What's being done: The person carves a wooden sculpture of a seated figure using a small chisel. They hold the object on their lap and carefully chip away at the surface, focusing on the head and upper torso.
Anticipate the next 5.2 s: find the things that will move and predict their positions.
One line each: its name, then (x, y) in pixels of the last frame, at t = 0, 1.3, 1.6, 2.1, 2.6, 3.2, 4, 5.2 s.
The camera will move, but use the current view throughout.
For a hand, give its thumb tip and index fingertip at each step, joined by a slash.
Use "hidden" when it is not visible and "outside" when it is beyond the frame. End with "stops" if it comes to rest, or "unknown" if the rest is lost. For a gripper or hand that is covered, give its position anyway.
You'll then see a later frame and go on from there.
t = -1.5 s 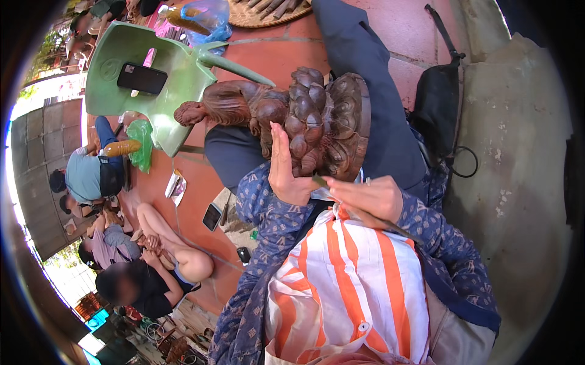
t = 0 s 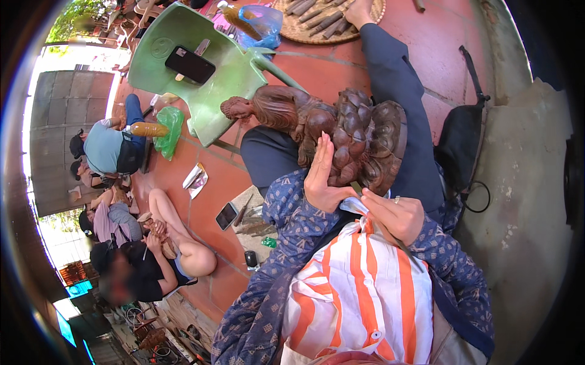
flat metal chisel: (384, 224) (378, 228) (378, 221) (385, 231) (380, 219) (391, 211) (394, 194) (408, 186)
left hand: (363, 188)/(330, 140) (360, 184)/(326, 138) (361, 183)/(325, 136) (359, 184)/(327, 140) (356, 177)/(325, 137) (357, 180)/(327, 138) (361, 183)/(330, 139) (359, 174)/(339, 139)
right hand: (373, 212)/(368, 195) (367, 212)/(361, 197) (368, 205)/(363, 188) (372, 213)/(365, 198) (367, 201)/(360, 185) (380, 204)/(373, 191) (372, 188)/(372, 182) (388, 179)/(384, 177)

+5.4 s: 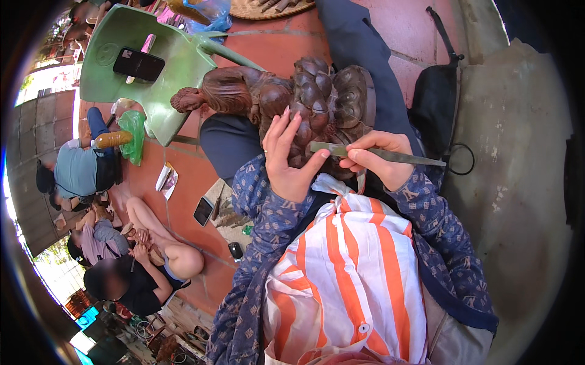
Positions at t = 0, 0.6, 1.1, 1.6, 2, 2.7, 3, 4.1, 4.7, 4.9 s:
flat metal chisel: (377, 155) (382, 167) (372, 170) (379, 183) (378, 186) (374, 172) (378, 177) (377, 164) (374, 163) (383, 161)
left hand: (328, 155)/(296, 116) (326, 153)/(299, 114) (329, 157)/(300, 115) (335, 156)/(300, 114) (339, 159)/(298, 116) (339, 156)/(299, 115) (336, 162)/(298, 118) (333, 159)/(302, 118) (327, 159)/(301, 117) (334, 155)/(305, 116)
right hand: (354, 149)/(348, 150) (358, 165)/(353, 164) (351, 167)/(347, 164) (355, 178)/(354, 173) (355, 182)/(354, 174) (366, 172)/(363, 176) (366, 173)/(362, 180) (370, 161)/(364, 170) (369, 157)/(363, 171) (373, 156)/(368, 168)

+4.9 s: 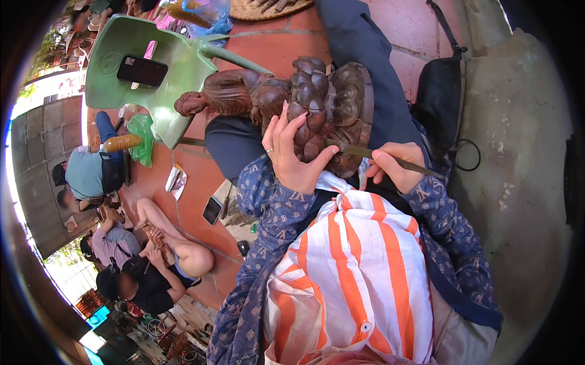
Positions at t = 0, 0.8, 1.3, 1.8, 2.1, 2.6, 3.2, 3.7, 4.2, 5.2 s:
flat metal chisel: (384, 159) (364, 181) (362, 182) (378, 173) (371, 178) (372, 165) (369, 175) (384, 165) (380, 171) (359, 178)
left hand: (335, 154)/(302, 116) (339, 170)/(301, 117) (332, 173)/(298, 117) (340, 158)/(299, 116) (333, 167)/(300, 116) (337, 152)/(299, 111) (331, 166)/(301, 117) (338, 151)/(304, 111) (327, 159)/(299, 113) (331, 168)/(303, 121)
right hand: (374, 155)/(369, 167) (363, 185)/(366, 181) (358, 186)/(360, 181) (365, 175)/(367, 173) (359, 179)/(362, 177) (367, 167)/(368, 169) (361, 176)/(361, 178) (374, 160)/(371, 169) (369, 169)/(366, 174) (357, 183)/(363, 175)

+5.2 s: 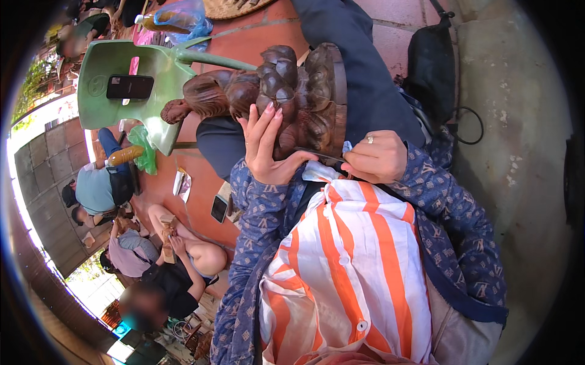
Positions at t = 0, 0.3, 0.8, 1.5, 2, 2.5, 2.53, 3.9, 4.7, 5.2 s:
flat metal chisel: (347, 162) (352, 171) (360, 163) (357, 160) (354, 156) (386, 112) (387, 112) (387, 90) (391, 91) (392, 93)
left hand: (317, 155)/(279, 112) (312, 163)/(281, 116) (315, 157)/(282, 117) (317, 151)/(278, 111) (310, 147)/(271, 110) (278, 160)/(251, 132) (274, 162)/(250, 136) (270, 146)/(252, 129) (266, 114)/(231, 89) (292, 153)/(234, 116)
right hand: (346, 168)/(351, 160) (344, 170)/(348, 163) (346, 165)/(350, 160) (349, 164)/(356, 160) (351, 158)/(353, 157) (393, 107)/(379, 119) (394, 105)/(380, 118) (399, 79)/(374, 87) (394, 81)/(382, 95) (392, 83)/(382, 96)

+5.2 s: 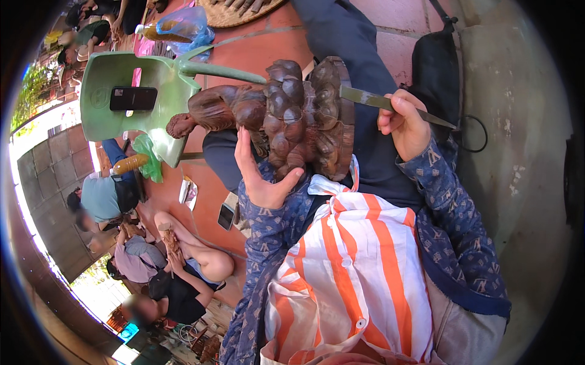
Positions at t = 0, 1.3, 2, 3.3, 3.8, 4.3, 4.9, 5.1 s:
flat metal chisel: (397, 107) (364, 171) (368, 178) (379, 176) (372, 175) (367, 170) (367, 181) (364, 172)
left hand: (299, 166)/(241, 131) (322, 156)/(244, 122) (329, 168)/(239, 123) stops
right hand: (396, 96)/(387, 110) (333, 156)/(326, 149) (341, 164)/(333, 153) (347, 170)/(336, 159) (344, 169)/(334, 155) (342, 163)/(333, 150) (343, 171)/(333, 159) (341, 166)/(332, 153)

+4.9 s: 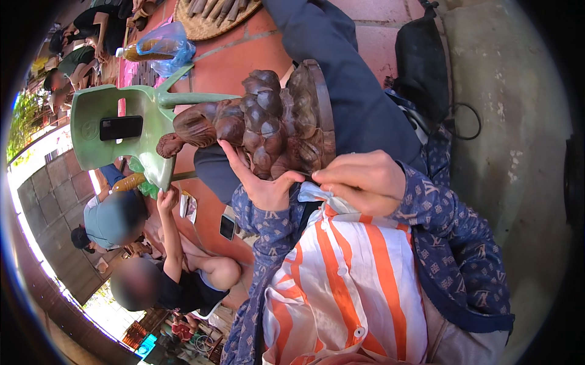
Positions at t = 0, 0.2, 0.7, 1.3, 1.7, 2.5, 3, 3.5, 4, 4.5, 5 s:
flat metal chisel: (355, 188) (351, 179) (355, 161) (363, 157) (366, 154) (367, 152) (378, 139) (367, 129) (371, 141) (348, 179) (349, 185)
black smartphone: (122, 128) (122, 128) (122, 128) (124, 132) (126, 124) (128, 142) (122, 161) (125, 169) stops
left hand: (314, 176)/(220, 139) (312, 177)/(221, 140) (151, 157)/(135, 166) (147, 117)/(133, 143) (150, 123)/(135, 122) (150, 138)/(131, 150) (144, 151)/(127, 178) (211, 163)/(188, 165) (272, 162)/(213, 149) (299, 162)/(227, 135) (308, 167)/(233, 129)
right hand: (329, 180)/(318, 168) (328, 174)/(316, 163) (342, 160)/(330, 153) (355, 155)/(343, 150) (358, 157)/(349, 150) (356, 151)/(350, 143) (369, 138)/(361, 124) (366, 127)/(353, 116) (362, 140)/(349, 126) (318, 170)/(312, 158) (317, 176)/(308, 167)

